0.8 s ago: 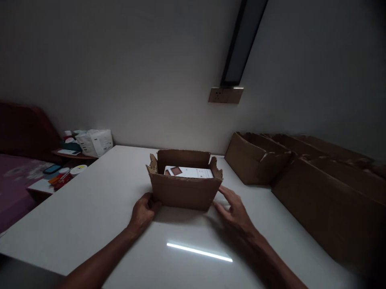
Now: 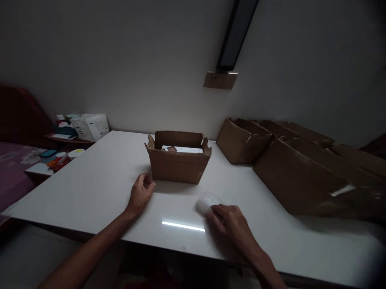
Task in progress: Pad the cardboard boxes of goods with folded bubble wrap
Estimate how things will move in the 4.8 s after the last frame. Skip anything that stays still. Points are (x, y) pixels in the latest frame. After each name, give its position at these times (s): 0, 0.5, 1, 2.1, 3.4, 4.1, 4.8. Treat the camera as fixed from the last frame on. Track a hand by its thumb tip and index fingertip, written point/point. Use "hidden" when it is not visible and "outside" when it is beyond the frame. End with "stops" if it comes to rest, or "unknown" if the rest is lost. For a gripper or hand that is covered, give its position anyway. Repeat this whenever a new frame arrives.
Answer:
bubble wrap sheet: (209, 203) (188, 218) (194, 213) (175, 230) (167, 215) (176, 217) (177, 213)
left hand: (155, 184)/(153, 177) (173, 219)/(175, 210) (176, 215)/(179, 201) (156, 241)/(160, 233) (156, 233)/(162, 226) (160, 244)/(170, 240) (162, 242)/(170, 241)
right hand: (209, 214)/(209, 217) (208, 207)/(208, 206) (207, 206)/(208, 209) (190, 177)/(187, 167) (176, 177)/(173, 174) (179, 180)/(177, 183) (187, 181)/(184, 174)

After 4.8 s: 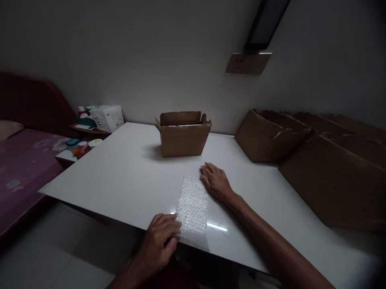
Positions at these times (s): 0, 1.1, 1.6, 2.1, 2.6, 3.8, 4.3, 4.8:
open cardboard box with white package: (183, 135) (183, 135) (183, 135) (183, 135) (183, 135) (183, 135) (191, 133) (221, 172)
bubble wrap sheet: (193, 211) (193, 194) (191, 196) (191, 212) (190, 202) (190, 207) (201, 201) (265, 222)
left hand: (174, 235)/(181, 235) (183, 211)/(188, 202) (183, 200)/(186, 193) (181, 210)/(186, 203) (179, 207)/(179, 197) (185, 192)/(187, 191) (182, 131)/(186, 130) (200, 176)/(203, 182)
right hand: (201, 177)/(198, 169) (202, 213)/(195, 208) (202, 213)/(195, 207) (205, 215)/(199, 207) (202, 210)/(197, 204) (196, 193)/(197, 199) (211, 185)/(209, 191) (286, 204)/(265, 201)

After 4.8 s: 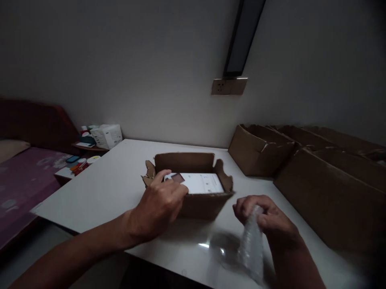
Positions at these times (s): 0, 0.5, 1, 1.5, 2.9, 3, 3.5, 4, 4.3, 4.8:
open cardboard box with white package: (190, 189) (190, 209) (180, 212) (192, 213) (199, 209) (201, 208) (248, 220) (205, 207) (284, 230) (305, 208)
bubble wrap sheet: (252, 243) (222, 174) (168, 194) (167, 197) (165, 197) (165, 197) (165, 197) (165, 197) hidden hidden
left hand: (180, 193)/(184, 199) (144, 211)/(152, 207) (142, 216)/(151, 214) (157, 216)/(153, 198) (160, 219)/(159, 205) (161, 221)/(160, 205) (184, 216)/(186, 212) (168, 214)/(171, 203) (218, 212)/(224, 198) (261, 204)/(258, 192)
right hand: (261, 221)/(245, 219) (217, 173)/(211, 164) (166, 185)/(153, 197) (167, 194)/(158, 197) (256, 249)/(253, 221) (241, 249)/(239, 220) (263, 253)/(264, 258) (237, 243)/(233, 228) (312, 286)/(316, 270) (313, 277)/(324, 251)

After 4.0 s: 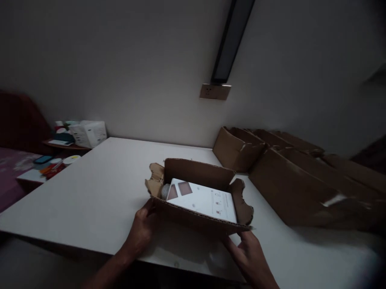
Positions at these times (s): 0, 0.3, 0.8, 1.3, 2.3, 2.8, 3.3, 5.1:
open cardboard box with white package: (198, 201) (259, 214) (273, 196) stops
bubble wrap sheet: (165, 191) hidden hidden hidden hidden hidden (260, 154) (212, 189)
left hand: (162, 211)/(165, 200) (208, 204)/(212, 192) (240, 195)/(239, 185) (237, 207)/(242, 194) (245, 207)/(245, 184) (244, 206)/(245, 184) (244, 205)/(242, 185) (213, 180)/(212, 181)
right hand: (224, 229)/(221, 218) (278, 255)/(280, 242) (278, 249)/(285, 227) (289, 250)/(279, 241) (256, 144)/(260, 152) unknown

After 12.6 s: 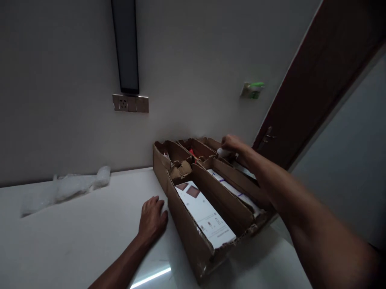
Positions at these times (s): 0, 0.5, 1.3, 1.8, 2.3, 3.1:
bubble wrap sheet: (223, 152) (201, 175) (135, 240) (99, 277) outside (34, 204)
bubble wrap sheet: hidden hidden hidden hidden (158, 206) (89, 189)
left hand: (162, 212)/(163, 202) (182, 209)/(159, 179) unknown
right hand: (222, 147)/(221, 145) (226, 158)/(219, 156) unknown

